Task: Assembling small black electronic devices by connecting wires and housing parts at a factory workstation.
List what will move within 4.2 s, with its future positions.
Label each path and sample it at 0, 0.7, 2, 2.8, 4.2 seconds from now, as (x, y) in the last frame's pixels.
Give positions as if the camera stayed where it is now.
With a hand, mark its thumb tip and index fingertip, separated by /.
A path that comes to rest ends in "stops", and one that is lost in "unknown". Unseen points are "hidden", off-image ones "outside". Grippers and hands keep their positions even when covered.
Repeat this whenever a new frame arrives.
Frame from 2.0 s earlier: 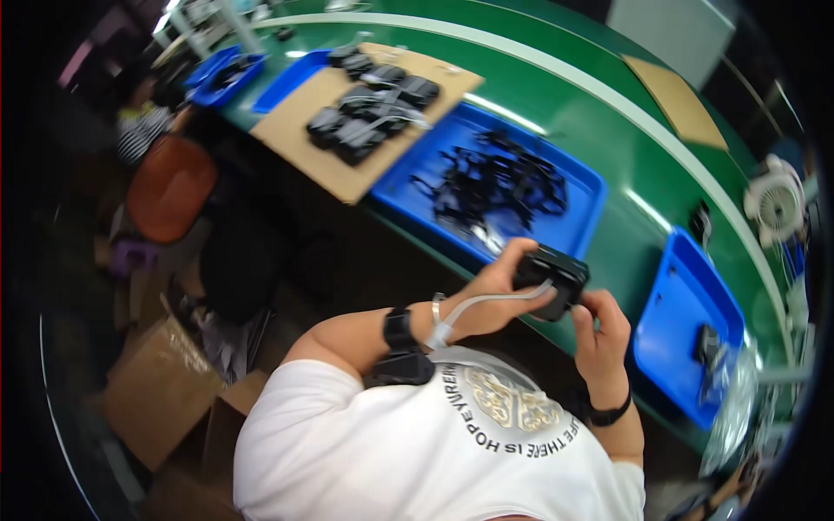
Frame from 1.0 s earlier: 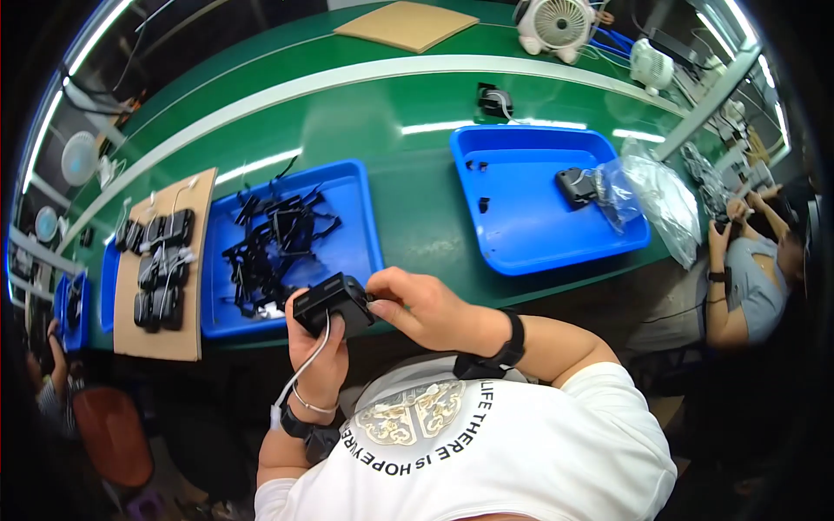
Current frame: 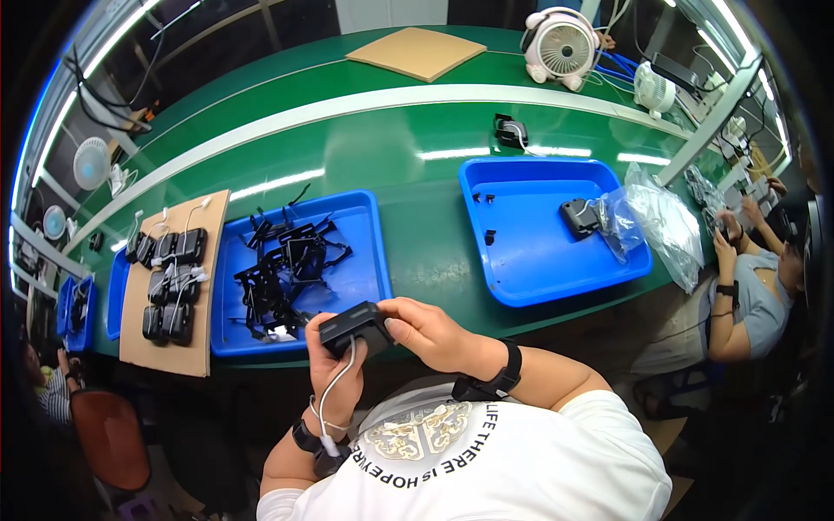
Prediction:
black device with white wire and bracket: (354, 330) (378, 361) (375, 344) (381, 384) (392, 372)
black thumb screw: (387, 320) hidden (386, 319) (382, 357) (393, 348)
left hand: (366, 341)/(335, 314) (394, 369)/(372, 346) (381, 380)/(358, 330) (389, 405)/(367, 364) (398, 394)/(388, 358)
right hand: (392, 318)/(383, 316) (387, 317)/(378, 328) (395, 328)/(386, 310) (395, 361)/(381, 347) (410, 357)/(395, 337)

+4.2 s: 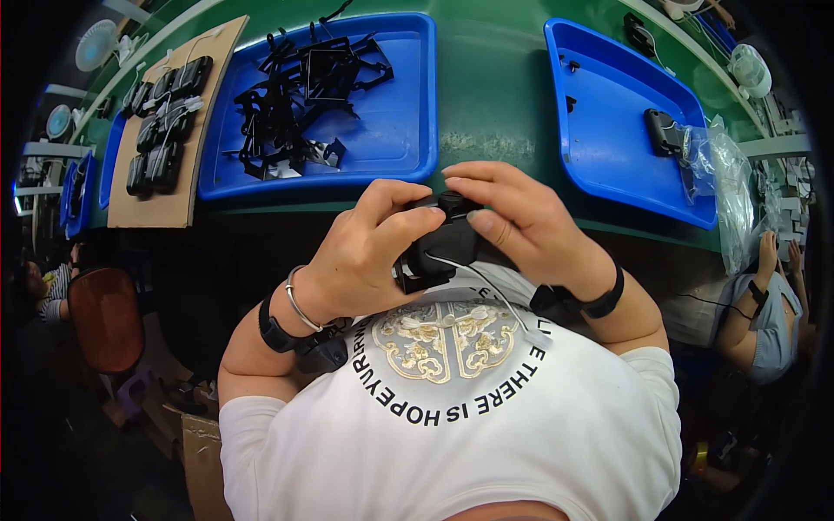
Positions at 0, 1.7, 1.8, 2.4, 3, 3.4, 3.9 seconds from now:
black device with white wire and bracket: (440, 242) (431, 178) (434, 178) (419, 187) (520, 130) (562, 127) (481, 187)
black thumb screw: (451, 202) (446, 156) (448, 160) (445, 160) (472, 128) (488, 127) (474, 161)
left hand: (440, 278)/(443, 217) (417, 219)/(443, 182) (415, 218)/(442, 181) (410, 212)/(434, 176) (431, 193)/(463, 150) (435, 189)/(476, 144) (437, 231)/(460, 177)
right hand: (475, 222)/(456, 185) (483, 228)/(476, 132) (480, 234)/(472, 137) (461, 254)/(448, 153) (494, 219)/(488, 121) (504, 197)/(496, 107) (534, 167)/(502, 117)

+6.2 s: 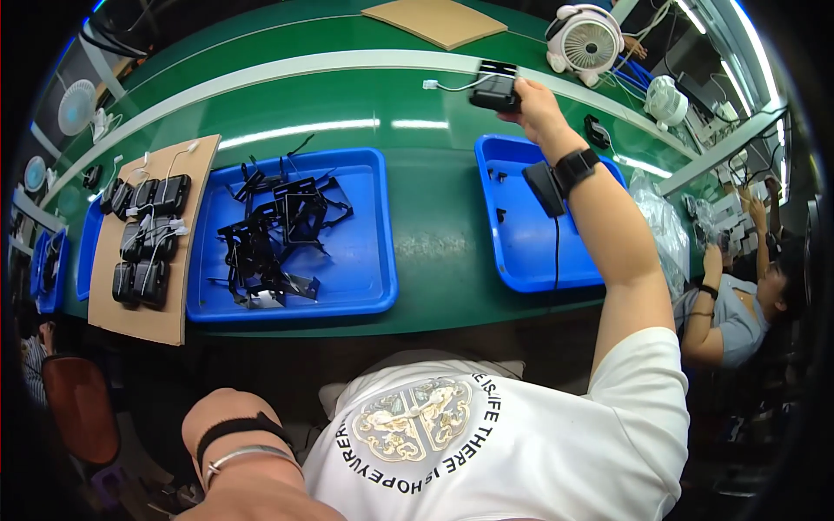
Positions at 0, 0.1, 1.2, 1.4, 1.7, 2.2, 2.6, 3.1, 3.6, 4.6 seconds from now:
black device with white wire and bracket: (494, 90) (510, 96) (526, 161) stops
black device with white wire: (124, 281) (124, 281) (124, 281) (124, 281) (124, 281) (124, 281) (131, 279) (112, 274) (348, 310) (378, 309)
black U-shaped metal bracket: hidden hidden hidden hidden hidden (359, 221) (354, 218) (424, 283) (417, 353) (407, 343)
right hand: (514, 77)/(503, 81) (524, 84)/(518, 88) (386, 197)/(379, 176) (370, 217)/(361, 195) (364, 215)/(345, 194) (380, 233)/(369, 220) (379, 236)/(373, 220) (448, 275)/(441, 268) (436, 335)/(416, 328) (424, 319)/(421, 316)

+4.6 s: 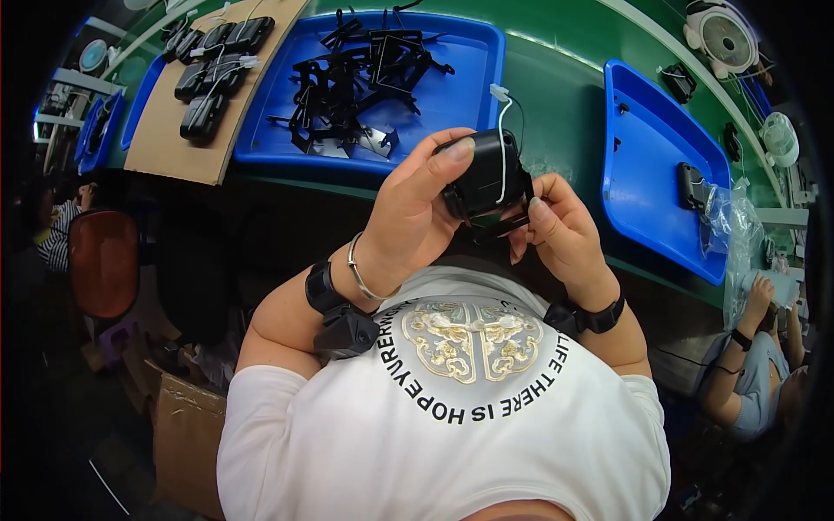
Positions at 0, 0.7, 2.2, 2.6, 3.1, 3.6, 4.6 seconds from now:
black device with white wire: (480, 173) (478, 163) (479, 197) stops
black U-shaped metal bracket: (503, 225) (517, 211) (493, 245) (491, 249) (494, 244) stops
black thumb screw: (616, 147) (616, 147) (553, 211) (532, 210) (527, 209) (533, 202) (531, 200)
left hand: (454, 147)/(479, 136) (513, 177)/(492, 120) (499, 209)/(490, 154) (500, 212)/(490, 156) stops
right hand: (535, 201)/(528, 198) (569, 196)/(570, 194) (562, 224)/(568, 201) (540, 221)/(548, 195) (538, 201)/(541, 200) (545, 204)/(545, 190) (542, 205)/(540, 197)

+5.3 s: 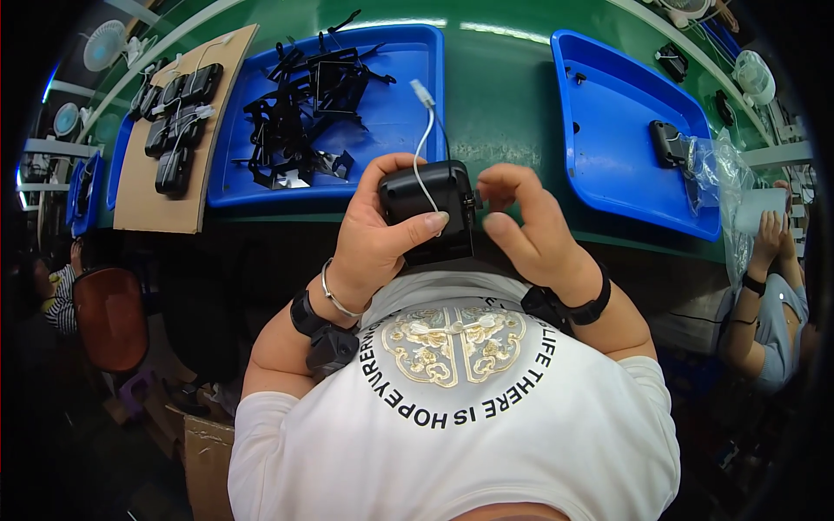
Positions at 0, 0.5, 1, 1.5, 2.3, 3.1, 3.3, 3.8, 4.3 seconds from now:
black device with white wire: (425, 202) (427, 202) (436, 204) (435, 201) (434, 194) (453, 197) (433, 178) (403, 167) (410, 159)
black U-shaped metal bracket: (439, 253) (441, 253) (454, 253) (455, 250) (462, 244) (475, 240) (464, 220) (439, 215) (445, 199)
black thumb screw: (478, 199) (479, 203) hidden hidden hidden hidden (479, 162) (454, 169) (469, 163)
left hand: (446, 223)/(423, 165) (449, 223)/(425, 162) (453, 219)/(427, 167) (458, 218)/(427, 177) (445, 207)/(423, 168) (464, 216)/(441, 171) (450, 197)/(419, 157) (434, 186)/(391, 154) (429, 174)/(390, 145)
right hand: (490, 202)/(494, 202) (466, 198)/(469, 184) (488, 183)/(471, 187) (489, 167)/(463, 174) (487, 184)/(477, 168) (488, 163)/(480, 162) (508, 167)/(477, 142) (475, 241)/(469, 140) (509, 254)/(465, 172)

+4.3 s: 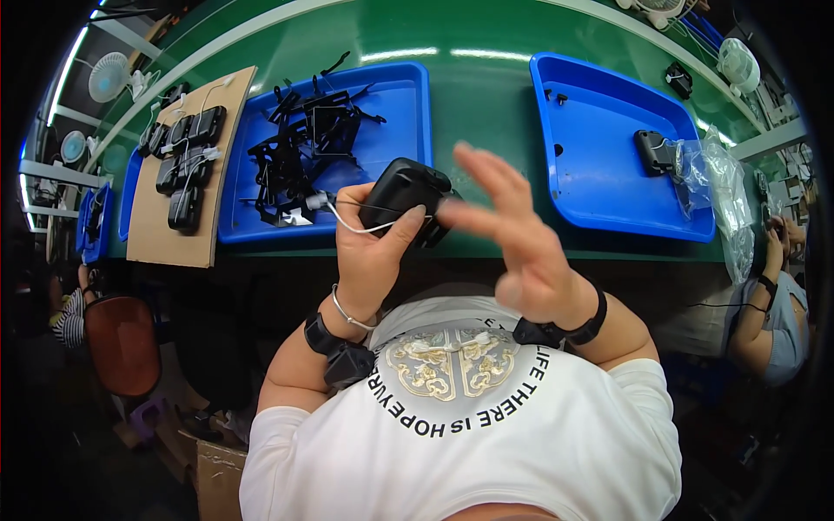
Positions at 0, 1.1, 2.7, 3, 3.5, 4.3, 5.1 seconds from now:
black device with white wire: (403, 199) (410, 203) (455, 266) (432, 247) (436, 232) (441, 235) (444, 244)
black U-shaped metal bracket: (434, 232) (445, 236) (447, 231) (438, 198) (432, 186) (439, 193) (441, 196)
black thumb screw: (558, 150) (558, 150) hidden (582, 148) (479, 236) (482, 238) (487, 244)
left hand: (418, 212)/(386, 188) (424, 220)/(388, 191) (451, 261)/(452, 223) (422, 229)/(430, 203) (428, 221)/(433, 195) (417, 219)/(436, 197) (415, 216)/(441, 208)
right hand: (483, 276)/(443, 211) (456, 214)/(449, 177) (555, 146)/(546, 135) (578, 158)/(571, 146) (485, 245)/(486, 223) (482, 250)/(487, 229) (483, 259)/(490, 237)

